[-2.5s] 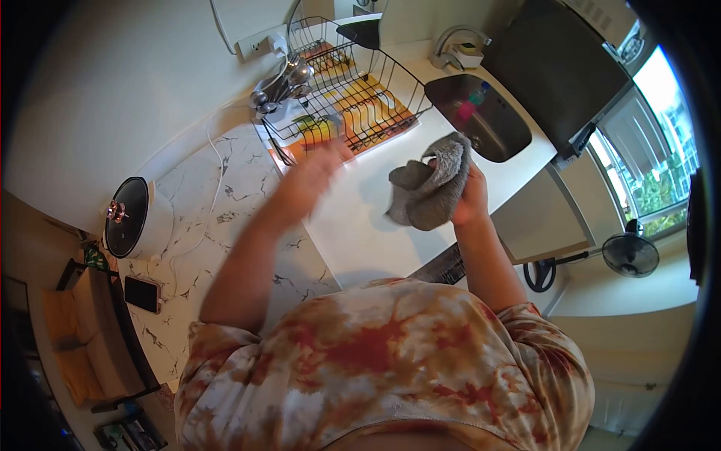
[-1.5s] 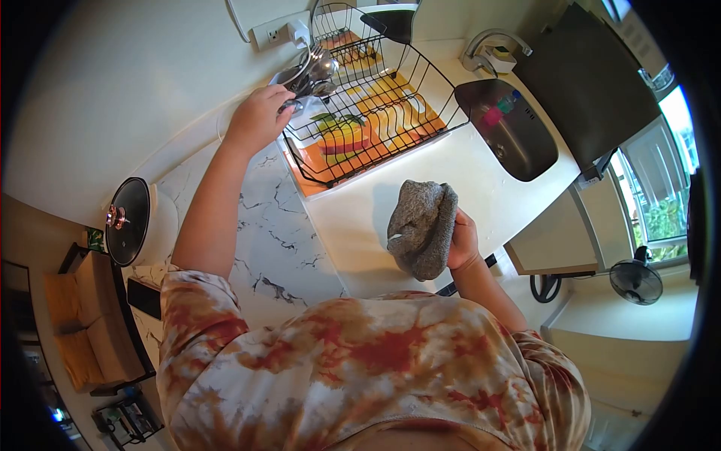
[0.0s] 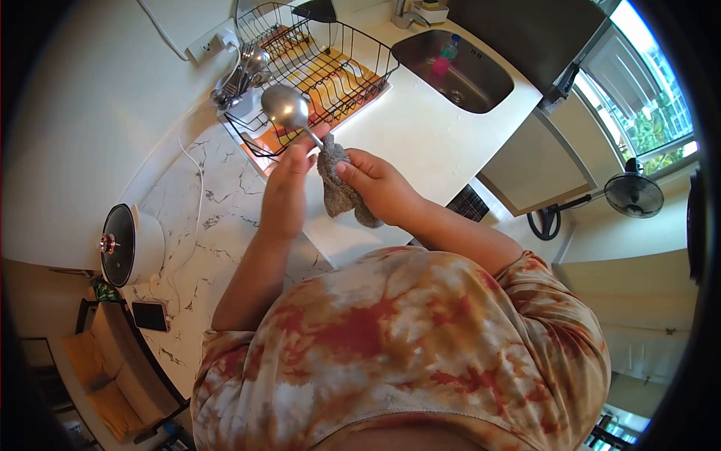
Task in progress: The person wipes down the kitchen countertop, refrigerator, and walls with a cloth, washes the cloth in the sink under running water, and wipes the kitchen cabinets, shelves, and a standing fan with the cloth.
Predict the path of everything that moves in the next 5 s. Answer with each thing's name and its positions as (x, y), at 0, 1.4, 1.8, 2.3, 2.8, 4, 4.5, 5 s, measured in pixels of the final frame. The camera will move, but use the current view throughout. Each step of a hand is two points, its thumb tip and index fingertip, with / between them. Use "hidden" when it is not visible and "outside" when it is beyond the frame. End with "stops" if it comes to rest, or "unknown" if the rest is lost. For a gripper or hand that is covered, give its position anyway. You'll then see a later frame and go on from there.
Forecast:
gray cleaning cloth: (340, 184) (369, 166) (367, 161) (380, 161) (376, 164) (384, 51) (424, 148) (390, 180)
metal spoon: (287, 108) hidden (190, 32) (209, 49) stops
left hand: (292, 139)/(315, 127) (357, 166)/(353, 170) (209, 51)/(220, 49) (215, 61)/(211, 64) (257, 69)/(254, 68) (322, 68)/(332, 65) (380, 132)/(372, 124) (372, 154)/(365, 151)
right hand: (337, 162)/(323, 168) (350, 99)/(361, 121) (371, 91)/(358, 111) (390, 114)/(381, 129) (383, 117)/(373, 131) (405, 28)/(378, 14) (370, 45)/(376, 68) (381, 99)/(394, 117)

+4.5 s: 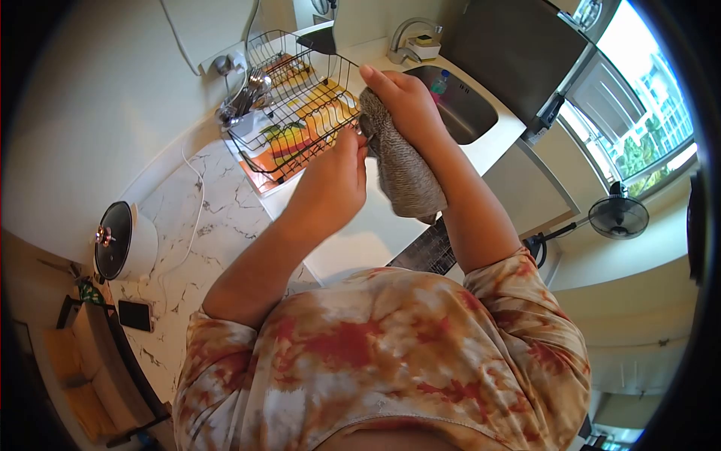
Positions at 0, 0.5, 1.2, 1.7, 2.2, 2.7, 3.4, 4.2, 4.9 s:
gray cleaning cloth: (400, 163) (372, 194) (417, 197) (391, 177) (372, 184) (338, 230) (288, 216) (295, 209) (339, 236)
left hand: (363, 148)/(357, 141) (356, 170)/(351, 168) (219, 63)/(223, 57) (221, 67)/(218, 66) (225, 87)/(217, 81) (219, 163)/(207, 139) (229, 228)/(220, 212) (245, 244)/(239, 229) (247, 243)/(245, 232)
right hand: (359, 75)/(363, 96) (367, 123)/(378, 140) (434, 153)/(418, 169) (413, 162)/(403, 155) (392, 158)/(381, 151) (366, 223)/(360, 205) (296, 228)/(278, 202) (277, 216)/(268, 197) (341, 251)/(327, 243)

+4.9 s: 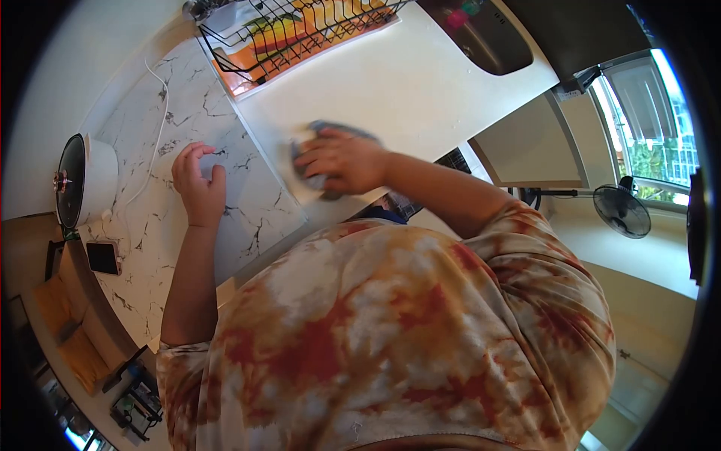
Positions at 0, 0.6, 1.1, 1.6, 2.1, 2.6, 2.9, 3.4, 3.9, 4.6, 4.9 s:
gray cleaning cloth: (329, 156) (291, 166) (399, 54) (487, 51) (420, 70) outside outside outside outside outside (445, 36)
left hand: (212, 163)/(209, 150) (211, 163)/(210, 148) (282, 153)/(287, 140) (385, 143)/(387, 125) (366, 43)/(373, 44) (357, 37)/(360, 41) (361, 32)/(369, 36) (356, 39)/(360, 42) (358, 36)/(362, 41) (353, 35)/(355, 44) (349, 38)/(349, 44)
right hand: (329, 175)/(313, 163) (304, 196)/(286, 169) (401, 68)/(399, 53) (489, 65)/(487, 52) (441, 79)/(424, 69) outside outside outside outside outside (453, 29)/(443, 8)

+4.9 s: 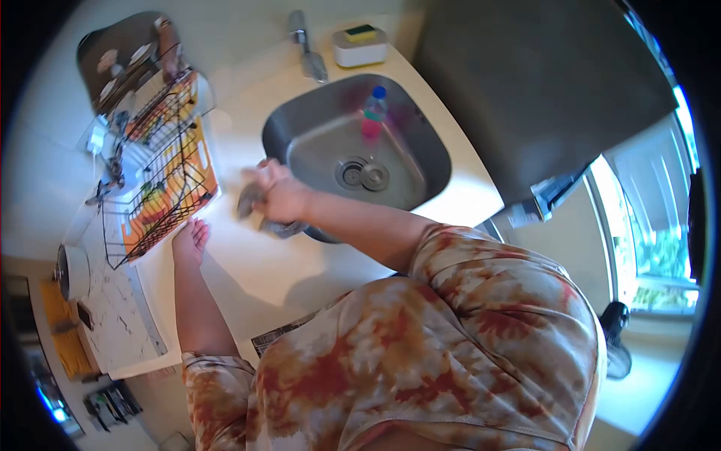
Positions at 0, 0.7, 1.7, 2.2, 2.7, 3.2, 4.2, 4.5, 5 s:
gray cleaning cloth: (264, 205) (462, 196) (382, 41) (380, 54) (342, 64) (382, 51) (371, 58) (376, 65) (332, 76)
white soap dispenser box with sponge: (359, 46) (359, 46) (353, 44) (354, 19) (350, 23) (349, 21) (372, 22) (359, 24) (354, 28)
left hand: (190, 215)/(197, 216) (241, 207)/(241, 197) (337, 43)/(342, 49) (337, 9)/(339, 19) (330, 12)/(335, 21) (331, 16)/(336, 26) (345, 6)/(353, 13) (337, 9)/(342, 17) (333, 13)/(338, 20)
right hand: (259, 202)/(251, 171) (455, 205)/(457, 186) (380, 40)/(386, 34) (372, 43)/(374, 40) (319, 56)/(315, 52) (382, 36)/(375, 35) (390, 31)/(394, 30) (366, 48)/(369, 39) (323, 58)/(321, 55)

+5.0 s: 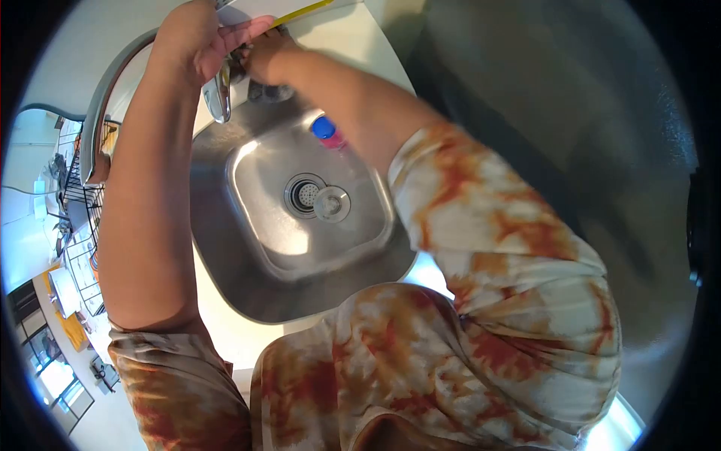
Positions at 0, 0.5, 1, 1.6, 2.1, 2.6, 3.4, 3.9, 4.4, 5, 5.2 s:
gray cleaning cloth: (265, 79) (293, 98) (242, 127) (253, 179) (251, 172) (261, 188) (246, 183) (267, 178) (285, 228) (298, 251) (298, 251)
white soap dispenser box with sponge: (276, 9) (302, 21) stops
blue-capped bottle of pink soap: (328, 132) (328, 132) (328, 132) (328, 132) (328, 132) (328, 132) (328, 132) (328, 132) (326, 133) (285, 279) (285, 282)
chrome faucet lever: (217, 96) (217, 96) (217, 96) (217, 96) (220, 82) stops
left hand: (216, 1)/(240, 4) (254, 18)/(270, 19) (252, 32)/(257, 38) (223, 174)/(235, 162) (247, 136)/(253, 140) (230, 156)/(227, 145) (202, 191)/(212, 176) (234, 185)/(244, 187) (253, 238)/(254, 225) (255, 276)/(244, 260) (249, 271)/(245, 268)
right hand: (245, 56)/(248, 44) (253, 92)/(245, 85) (235, 110)/(231, 101) (230, 162)/(219, 145) (206, 87)/(211, 103) (177, 176)/(181, 176) (223, 174)/(227, 165) (243, 168)/(248, 168) (313, 146)/(340, 117) (306, 263)/(273, 234) (309, 266)/(275, 241)

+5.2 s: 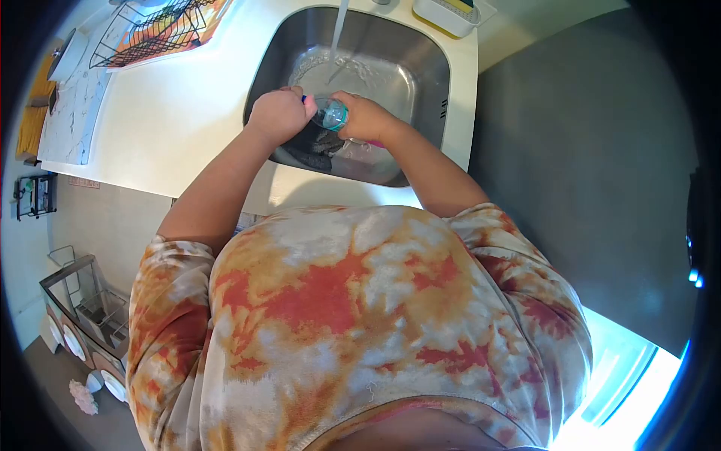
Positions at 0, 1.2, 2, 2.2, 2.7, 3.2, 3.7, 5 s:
gray cleaning cloth: (312, 147) (312, 147) (312, 147) (317, 135) (306, 128) (318, 98) (335, 58) (348, 74)
blue-capped bottle of pink soap: (335, 116) (331, 114) (378, 88) (400, 70) (402, 82) stops
left hand: (309, 92)/(298, 95) (311, 92)/(298, 95) (352, 76)/(357, 44) (312, 117)/(304, 106) (309, 105)/(307, 108) (337, 53)/(336, 57) (325, 28)/(336, 32) (336, 35)/(360, 47)
right hand: (343, 133)/(332, 100) (337, 131)/(331, 94) (380, 107)/(366, 81) (388, 76)/(405, 56) (350, 33)/(344, 38) (322, 38)/(324, 45) (354, 48)/(353, 48) (378, 66)/(359, 71)

